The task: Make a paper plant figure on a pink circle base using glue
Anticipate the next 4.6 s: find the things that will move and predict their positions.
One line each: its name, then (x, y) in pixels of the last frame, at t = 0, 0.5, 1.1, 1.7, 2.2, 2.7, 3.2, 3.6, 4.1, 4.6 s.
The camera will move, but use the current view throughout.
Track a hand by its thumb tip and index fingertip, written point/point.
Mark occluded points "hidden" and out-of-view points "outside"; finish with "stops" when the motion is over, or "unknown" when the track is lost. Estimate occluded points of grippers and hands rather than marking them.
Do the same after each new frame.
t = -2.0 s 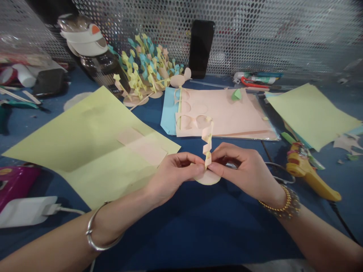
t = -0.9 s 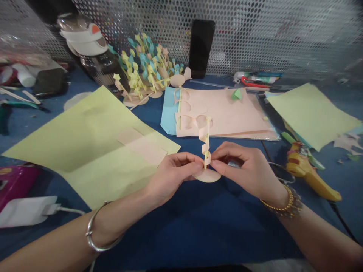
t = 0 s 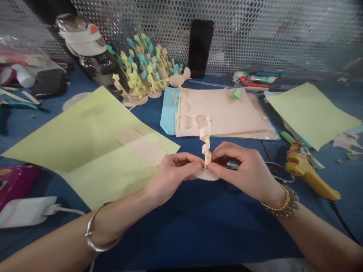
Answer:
paper spiral stem on pink circle base: (206, 158) (205, 155) (206, 156) (203, 146) (209, 152) (207, 167) (203, 163) (202, 161) (209, 169) (219, 171)
left hand: (205, 163)/(204, 167) (203, 162)/(204, 162) (204, 163)/(206, 163) (197, 158)/(201, 148) (201, 163)/(207, 154) (200, 168)/(206, 160) (201, 163)/(201, 163) (200, 163)/(200, 159) (218, 158)/(219, 147) (245, 156)/(252, 162)
right hand: (208, 165)/(208, 165) (214, 154)/(207, 153) (208, 162)/(206, 155) (210, 162)/(207, 149) (211, 159)/(208, 148) (204, 166)/(202, 155) (205, 167)/(203, 158) (205, 166)/(203, 157) (206, 164)/(206, 156) (212, 170)/(209, 163)

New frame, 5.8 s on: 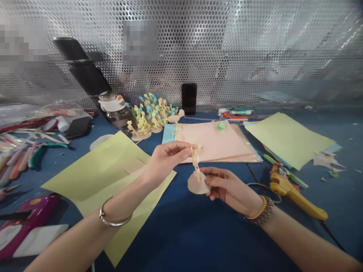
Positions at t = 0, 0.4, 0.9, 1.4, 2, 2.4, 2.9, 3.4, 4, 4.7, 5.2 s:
paper spiral stem on pink circle base: (197, 174) (208, 174) (201, 192) (200, 195) (197, 180) (204, 189) (204, 190) (204, 189) (197, 185) (180, 182) (183, 178)
yellow hot glue gun: (291, 191) (291, 191) (291, 191) (291, 191) (291, 191) (291, 191) (291, 191) (291, 191) (291, 191) (291, 191) (284, 185)
left hand: (192, 149)/(194, 148) (191, 147)/(196, 148) (205, 168)/(211, 170) (209, 176)/(210, 175) (199, 156)/(198, 160) (209, 168)/(209, 172) (207, 169)/(208, 172) (202, 164)/(210, 168) (195, 166)/(197, 168) (183, 147)/(188, 145) (201, 144)/(203, 140)
right hand: (203, 180)/(197, 173) (203, 182)/(197, 176) (199, 199)/(191, 193) (198, 201)/(192, 197) (207, 174)/(202, 171) (204, 183)/(203, 179) (206, 183)/(207, 183) (206, 183)/(206, 182) (205, 182)/(202, 173) (280, 173)/(272, 165) (288, 194)/(283, 180)

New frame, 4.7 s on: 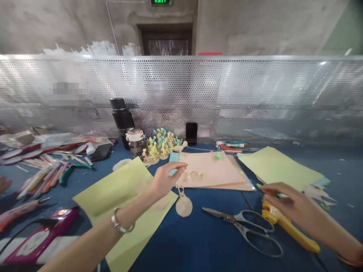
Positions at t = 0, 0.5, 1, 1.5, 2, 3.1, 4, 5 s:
small yellow paper star: (200, 175) (201, 173) (181, 167) (184, 173) (187, 177) stops
yellow hot glue gun: (284, 223) (280, 215) (294, 175) (216, 188) stops
left hand: (186, 170)/(190, 169) (202, 170)/(203, 166) (180, 168)/(182, 167) (183, 175)/(186, 172) (186, 178)/(189, 175) stops
right hand: (265, 196)/(260, 191) (284, 224)/(280, 210) (278, 186)/(266, 180) (210, 190)/(206, 199) (206, 195)/(207, 202) (206, 194)/(211, 205) stops

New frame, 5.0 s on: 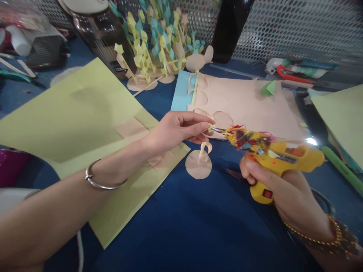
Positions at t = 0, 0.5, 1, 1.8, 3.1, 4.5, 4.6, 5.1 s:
paper spiral stem on pink circle base: (200, 159) (200, 159) (200, 159) (200, 159) (200, 159) (206, 171) (212, 178) (216, 214)
small yellow paper star: (210, 127) (210, 127) (211, 128) (209, 123) (257, 226) (282, 186) (278, 186) (277, 187)
yellow hot glue gun: (275, 156) (275, 156) (275, 156) (282, 169) (348, 198) stops
left hand: (210, 127)/(214, 123) (210, 126)/(214, 124) (211, 126)/(213, 123) (209, 120)/(208, 119) (246, 222)/(236, 208) (222, 156)/(220, 151) (232, 161)/(230, 154) (253, 195)/(256, 183)
right hand: (245, 161)/(250, 179) (245, 161)/(251, 179) (245, 160)/(252, 179) (253, 172)/(245, 172) (251, 247)/(286, 243) (285, 190)/(285, 178) (282, 193)/(283, 179) (271, 197)/(289, 185)

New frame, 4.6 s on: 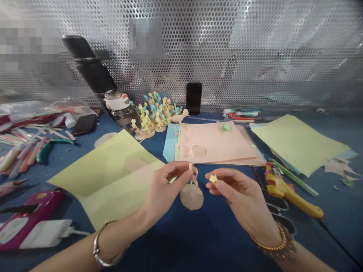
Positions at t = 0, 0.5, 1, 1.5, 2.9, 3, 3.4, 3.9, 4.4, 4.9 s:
paper spiral stem on pink circle base: (192, 189) (196, 213) (194, 218) (193, 222) stops
left hand: (193, 171)/(194, 169) (205, 187)/(206, 181) (205, 190)/(205, 182) (206, 191)/(204, 182) (206, 193)/(204, 184) (206, 193)/(204, 185) stops
right hand: (216, 182)/(214, 175) (215, 187)/(217, 177) (215, 187)/(216, 179) (214, 188)/(215, 180) (213, 188)/(213, 183) (212, 188)/(213, 183) (212, 189)/(213, 185) (213, 190)/(213, 187) stops

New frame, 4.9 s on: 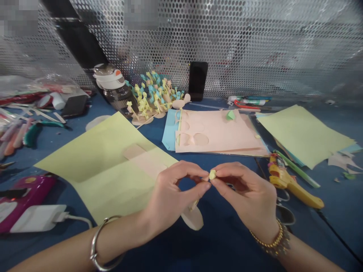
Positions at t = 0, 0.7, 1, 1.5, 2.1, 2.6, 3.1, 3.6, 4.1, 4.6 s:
paper spiral stem on pink circle base: (193, 209) (198, 192) (197, 192) (199, 194) (207, 193) (212, 191) (212, 187) (211, 187) (211, 184) (210, 184)
small yellow paper star: (213, 175) (195, 158) (198, 160) (198, 164) (199, 184) (198, 172) (196, 171) (196, 170) (195, 168) (194, 168)
left hand: (209, 184)/(208, 177) (199, 167)/(198, 161) (199, 168)/(195, 162) (198, 168)/(196, 162) (205, 201)/(200, 178) (194, 176)/(197, 167) (194, 171)/(197, 170) (193, 170)/(197, 170) (194, 171)/(194, 166) (196, 169)/(194, 167)
right hand: (215, 180)/(216, 177) (208, 176)/(209, 173) (199, 190)/(204, 180) (197, 187)/(207, 181) (210, 188)/(212, 188) (212, 188)/(208, 183) (212, 188)/(204, 181) (214, 186)/(204, 181) (214, 183)/(204, 177) (214, 183)/(202, 177)

